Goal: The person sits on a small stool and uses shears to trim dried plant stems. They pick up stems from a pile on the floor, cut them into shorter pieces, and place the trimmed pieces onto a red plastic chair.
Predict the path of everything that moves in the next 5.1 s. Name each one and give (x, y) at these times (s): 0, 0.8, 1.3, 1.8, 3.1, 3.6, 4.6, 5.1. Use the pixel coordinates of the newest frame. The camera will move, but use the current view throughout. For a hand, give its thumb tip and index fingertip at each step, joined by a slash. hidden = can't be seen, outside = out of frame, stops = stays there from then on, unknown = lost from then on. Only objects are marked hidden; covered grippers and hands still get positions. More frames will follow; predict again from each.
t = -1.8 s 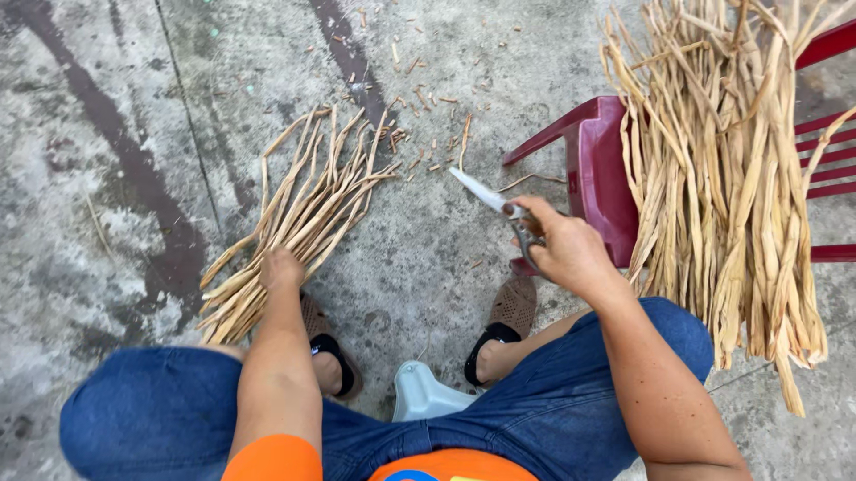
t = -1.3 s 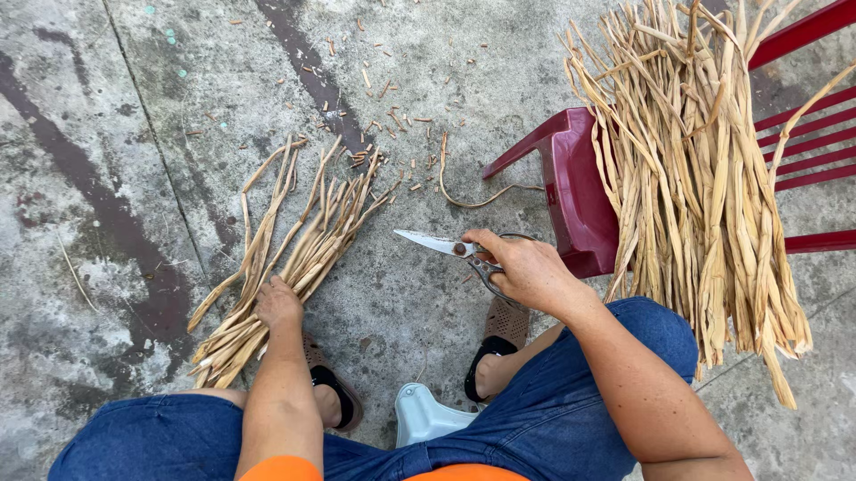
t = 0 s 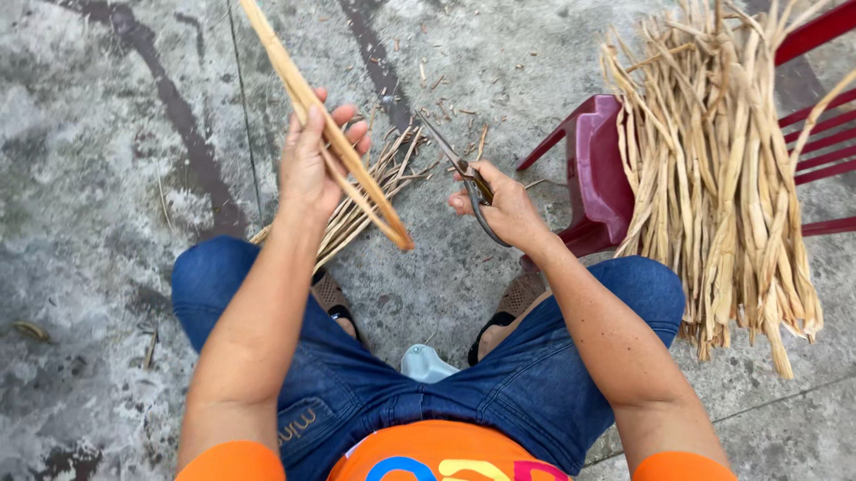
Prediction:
metal shears with dark handles: (464, 168) (426, 207) (426, 267) (502, 161) (508, 176) (503, 178) (429, 226) (580, 195)
small bunch of dried stems: (318, 118) (363, 126) (310, 149) (341, 144) (371, 171) (380, 181) (357, 162) (536, 129)
left hand: (316, 106)/(322, 92) (366, 118)/(362, 96) (266, 77)/(279, 62) (353, 123)/(366, 119) (385, 165)/(399, 169) (398, 176)/(413, 182) (316, 107)/(342, 95) (334, 109)/(337, 82)
right hand: (450, 205)/(459, 176) (414, 236)/(418, 214) (429, 290)/(427, 275) (476, 204)/(488, 170) (489, 211)/(488, 189) (486, 210)/(485, 195) (408, 250)/(407, 223) (548, 209)/(560, 185)

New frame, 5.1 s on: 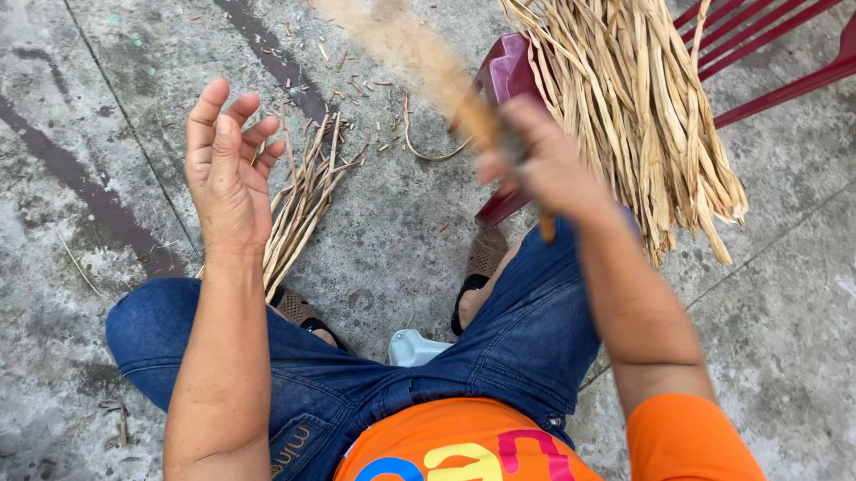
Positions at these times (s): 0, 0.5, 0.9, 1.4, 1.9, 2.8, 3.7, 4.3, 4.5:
metal shears with dark handles: (508, 144) (675, 84) (709, 68) (627, 71) (445, 125) (436, 119) (387, 184) stops
small bunch of dried stems: hidden hidden hidden hidden hidden (253, 156) (256, 123) (250, 137) (271, 139)
left hand: (224, 119)/(219, 88) (239, 134)/(244, 120) (227, 127)/(228, 117) (269, 250)/(269, 247) (271, 251)/(265, 251) (270, 173)/(275, 172) (246, 120)/(253, 104) (219, 114)/(220, 86) (252, 119)/(258, 95)
right hand: (482, 166)/(487, 139) (666, 105)/(695, 84) (676, 107)/(700, 76) (596, 93)/(610, 49) (446, 158)/(447, 117) (434, 157)/(441, 116) (377, 207)/(381, 194) (379, 215)/(378, 198) (378, 214)/(383, 199)

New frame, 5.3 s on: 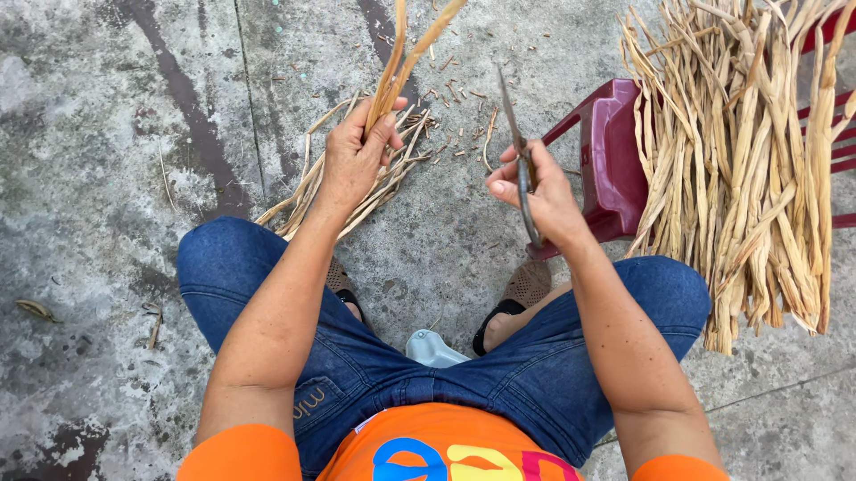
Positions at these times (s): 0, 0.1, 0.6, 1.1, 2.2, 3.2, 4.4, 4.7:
metal shears with dark handles: (522, 147) (531, 145) (536, 146) (578, 138) (593, 139) (432, 193) (796, 175) (832, 196)
small bunch of dried stems: (377, 114) (378, 125) (392, 154) (387, 164) (372, 150) (364, 134) (773, 171) hidden
left hand: (392, 115)/(403, 103) (396, 124)/(408, 112) (410, 159)/(422, 147) (403, 173)/(404, 158) (384, 159)/(395, 151) (345, 99)/(354, 78) (360, 117)/(368, 114) (336, 126)/(339, 120)
right hand: (492, 186)/(505, 159) (501, 187)/(517, 159) (506, 178)/(519, 164) (540, 159)/(556, 146) (557, 143)/(560, 146) (414, 228)/(419, 197) (772, 207)/(808, 169) (827, 165)/(833, 146)

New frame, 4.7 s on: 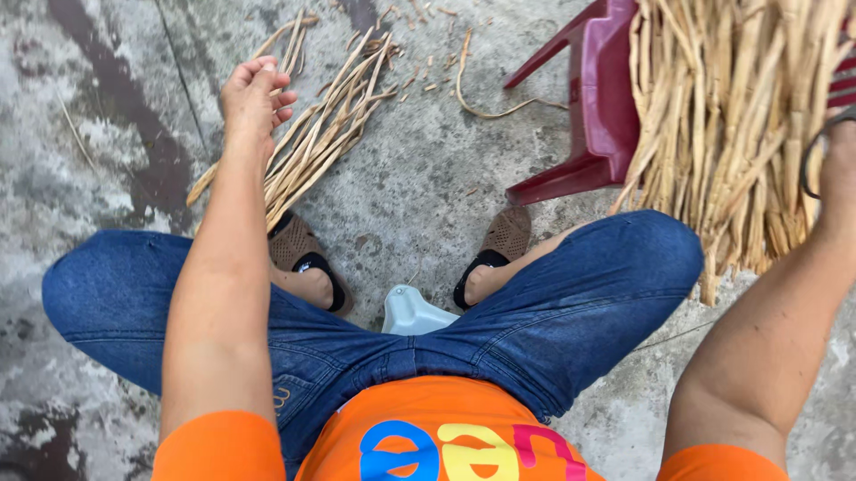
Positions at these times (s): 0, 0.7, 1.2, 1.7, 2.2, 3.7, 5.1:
metal shears with dark handles: (832, 134) (509, 85) (501, 95) (499, 88) (453, 106) (408, 199) (527, 96)
small bunch of dried stems: hidden hidden (280, 164) (263, 117) (318, 69) (292, 76) (328, 95)
left hand: (273, 60)/(275, 51) (292, 179)/(273, 172) (285, 174)/(279, 164) (269, 111)/(264, 110) (317, 45)/(315, 13) outside (361, 95)/(370, 87)
right hand: (835, 98)/(844, 75) (502, 131)/(511, 72) (499, 137)/(501, 78) (493, 135)/(503, 75) (437, 144)/(442, 112) (399, 229)/(405, 207) (500, 123)/(502, 106)

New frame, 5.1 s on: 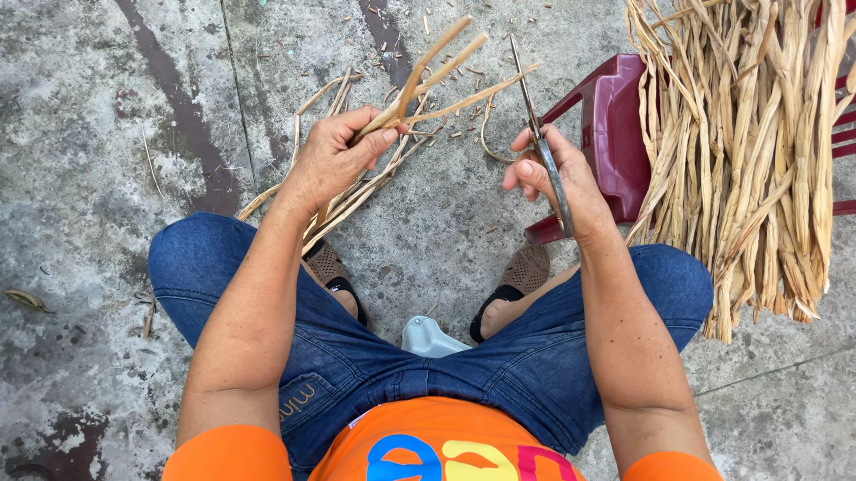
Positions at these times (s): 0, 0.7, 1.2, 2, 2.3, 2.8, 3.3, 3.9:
metal shears with dark handles: (539, 138) (526, 146) (526, 147) (524, 146) (524, 150) (495, 161) (449, 189) outside
small bunch of dried stems: (368, 134) (369, 137) (381, 156) (378, 152) (378, 153) (371, 124) (367, 113) outside
left hand: (395, 134)/(403, 129) (398, 139)/(401, 130) (417, 160)/(419, 142) (412, 158)/(416, 151) (411, 157)/(414, 146) (377, 95)/(400, 96) (310, 62)/(348, 44) (293, 76)/(330, 77)
right hand: (514, 159)/(517, 147) (495, 189)/(512, 160) (496, 175)/(509, 163) (494, 177)/(508, 163) (494, 169)/(507, 170) (464, 177)/(472, 152) (424, 212)/(431, 193) outside

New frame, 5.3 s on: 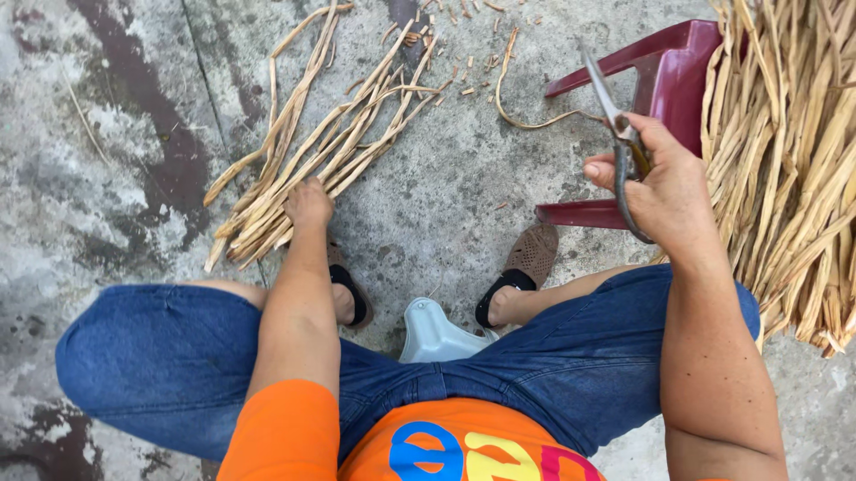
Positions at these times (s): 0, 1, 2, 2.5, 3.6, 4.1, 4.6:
metal shears with dark handles: (621, 124) (585, 134) (488, 184) (460, 213) (445, 241) (562, 171) (587, 163)
small bunch of dried stems: hidden (324, 147) (389, 68) (326, 73) (299, 114) (336, 141) (370, 173)
left hand: (321, 190)/(315, 180) (343, 142)/(331, 134) (415, 89)/(432, 71) (323, 48)/(340, 19) (214, 24)/outside (383, 115)/(391, 98) (428, 173)/(427, 149)
right hand: (585, 172)/(608, 124) (561, 184)/(583, 127) (466, 210)/(477, 195) (449, 245)/(452, 221) (437, 268)/(444, 256) (525, 217)/(534, 179) (546, 206)/(558, 178)

